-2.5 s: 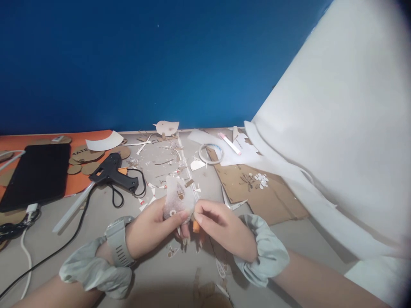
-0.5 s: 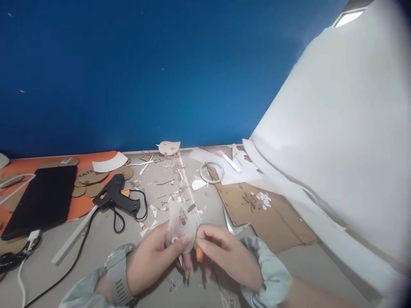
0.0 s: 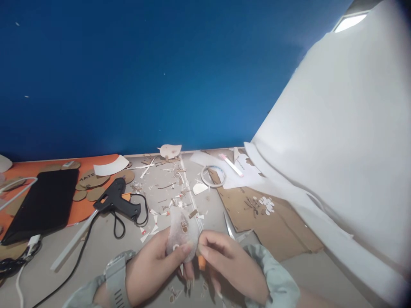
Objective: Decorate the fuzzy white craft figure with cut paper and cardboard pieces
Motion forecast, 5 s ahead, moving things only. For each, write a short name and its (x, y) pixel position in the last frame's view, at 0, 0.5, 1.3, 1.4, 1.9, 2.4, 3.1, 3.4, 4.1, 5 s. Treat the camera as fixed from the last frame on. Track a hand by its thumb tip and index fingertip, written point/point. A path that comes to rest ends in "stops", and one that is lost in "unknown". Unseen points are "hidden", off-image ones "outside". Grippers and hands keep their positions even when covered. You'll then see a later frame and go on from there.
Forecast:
left hand: (193, 241)/(190, 259) (194, 242)/(192, 260) (195, 241)/(191, 260) (194, 241)/(191, 262) (195, 242)/(190, 268) (195, 243)/(192, 266) (195, 244)/(191, 276) (195, 245)/(191, 282) (193, 237)/(192, 274) (192, 239)/(192, 271)

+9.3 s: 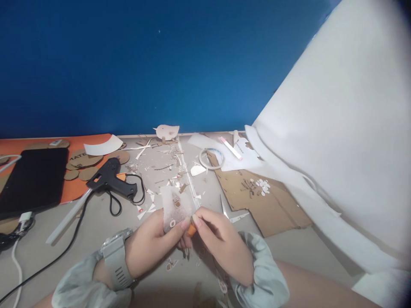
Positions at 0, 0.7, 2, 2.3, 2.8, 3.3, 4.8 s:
left hand: (190, 218)/(188, 241) (187, 217)/(187, 241) (186, 218)/(186, 242) (188, 218)/(187, 249) (186, 216)/(186, 245) (186, 216)/(185, 242) (188, 216)/(187, 253)

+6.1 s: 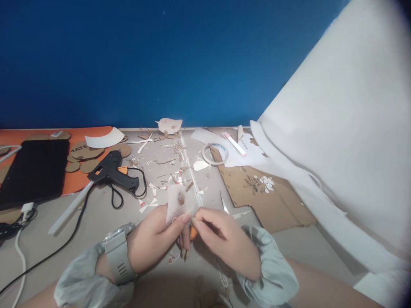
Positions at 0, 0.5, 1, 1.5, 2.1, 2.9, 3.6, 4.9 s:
left hand: (190, 212)/(189, 249) (190, 212)/(189, 248) (190, 212)/(189, 241) (192, 208)/(190, 243) (192, 207)/(192, 242) (189, 208)/(190, 240) (189, 210)/(188, 245) (188, 208)/(185, 243)
right hand: (196, 218)/(199, 238) (197, 213)/(197, 233) (198, 212)/(200, 234) (199, 216)/(200, 233) (199, 213)/(198, 231) (197, 212)/(199, 232) (196, 215)/(195, 234) (196, 211)/(192, 230)

